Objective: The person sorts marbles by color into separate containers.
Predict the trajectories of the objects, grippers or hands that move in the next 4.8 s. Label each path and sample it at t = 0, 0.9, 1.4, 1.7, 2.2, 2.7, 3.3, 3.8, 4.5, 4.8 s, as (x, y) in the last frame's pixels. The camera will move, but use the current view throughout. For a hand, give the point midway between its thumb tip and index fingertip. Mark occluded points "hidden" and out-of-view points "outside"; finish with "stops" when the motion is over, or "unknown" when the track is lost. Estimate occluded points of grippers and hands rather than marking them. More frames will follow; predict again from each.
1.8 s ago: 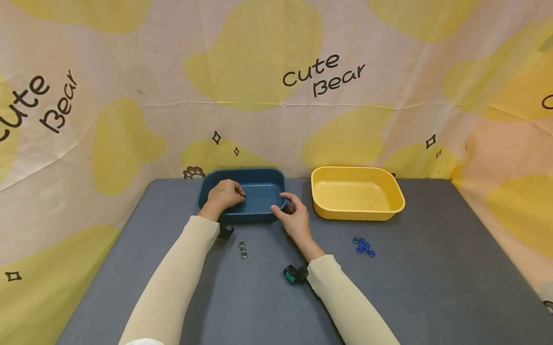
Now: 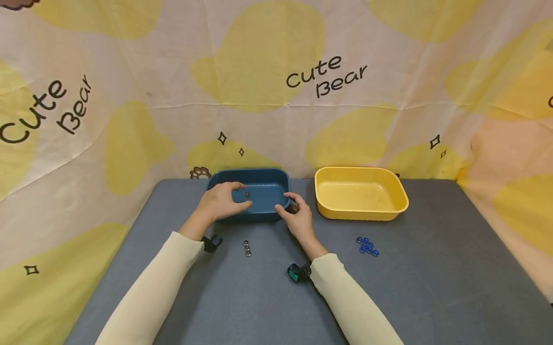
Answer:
left hand: (245, 196) (242, 215) (239, 226) (242, 233) (243, 243) stops

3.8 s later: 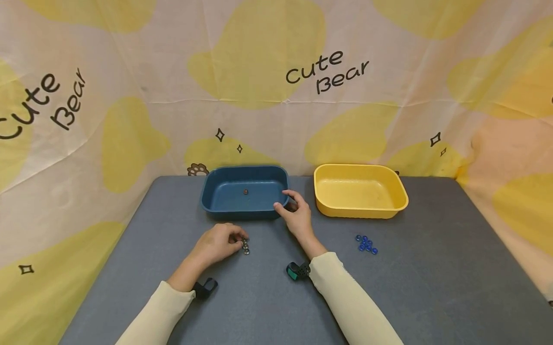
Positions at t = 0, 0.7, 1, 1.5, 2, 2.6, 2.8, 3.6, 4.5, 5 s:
clear glass marble: (245, 241) (245, 240) (245, 239) (246, 229) (247, 219) (248, 199) (249, 197) stops
left hand: (241, 242) (240, 241) (240, 240) (243, 229) (243, 222) (246, 202) (246, 199) (249, 196) (248, 196) (249, 189)

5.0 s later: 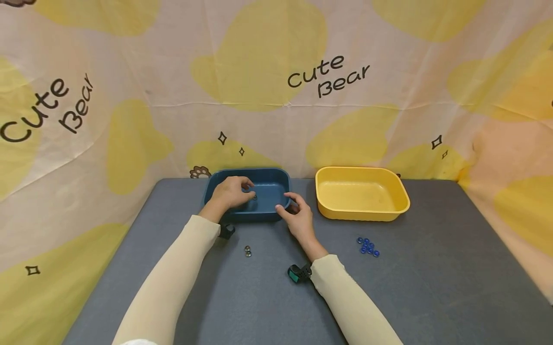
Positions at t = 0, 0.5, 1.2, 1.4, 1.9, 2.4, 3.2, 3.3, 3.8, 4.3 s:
left hand: (251, 191) (246, 191) (247, 197) (247, 200) (246, 209) (244, 223) (244, 241) (244, 243) (243, 248) (243, 247)

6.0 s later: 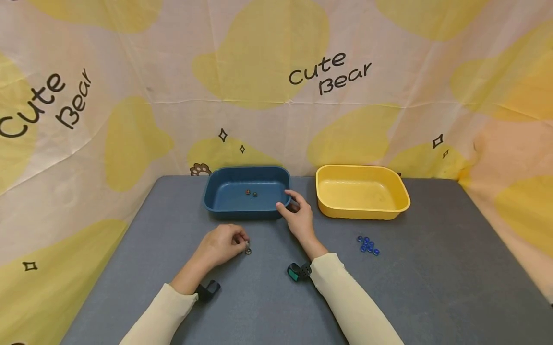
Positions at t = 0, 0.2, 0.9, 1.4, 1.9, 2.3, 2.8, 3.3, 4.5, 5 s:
clear glass marble: (247, 241) (247, 237) (245, 218) (245, 201) (243, 194) (243, 194) hidden hidden (242, 198) (242, 198)
left hand: (243, 244) (243, 240) (242, 222) (241, 204) (239, 197) (239, 197) (239, 199) (238, 198) (236, 202) (240, 231)

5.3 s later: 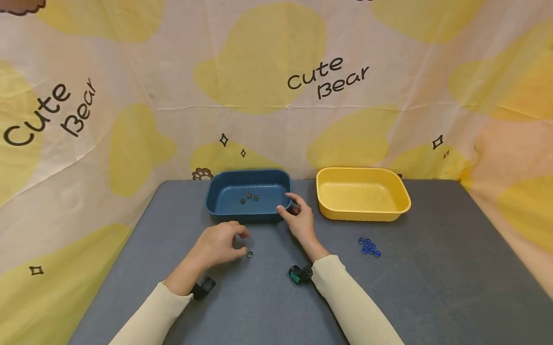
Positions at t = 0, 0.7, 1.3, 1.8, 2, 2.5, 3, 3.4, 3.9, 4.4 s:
clear glass marble: (250, 255) (250, 255) (250, 253) (250, 251) (250, 244) (248, 219) (248, 199) (250, 197) (250, 199) hidden
left hand: (244, 246) (246, 254) (245, 256) (245, 252) (245, 247) (245, 223) (246, 201) stops

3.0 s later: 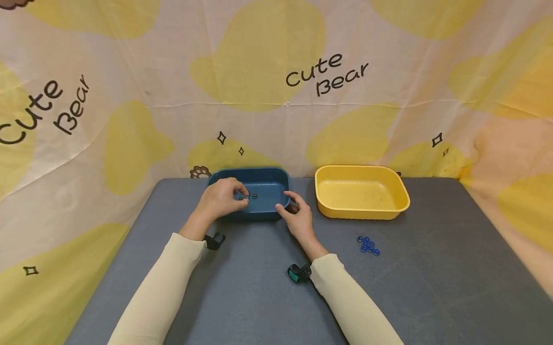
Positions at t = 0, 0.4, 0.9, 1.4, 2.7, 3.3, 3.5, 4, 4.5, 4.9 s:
left hand: (244, 200) (245, 199) (246, 201) (245, 203) (236, 201) (231, 213) (236, 215) (268, 207) (302, 196) (317, 196)
right hand: (277, 200) (277, 200) (277, 200) (278, 200) (278, 199) (285, 212) (296, 217) (326, 228) (354, 236) (364, 245)

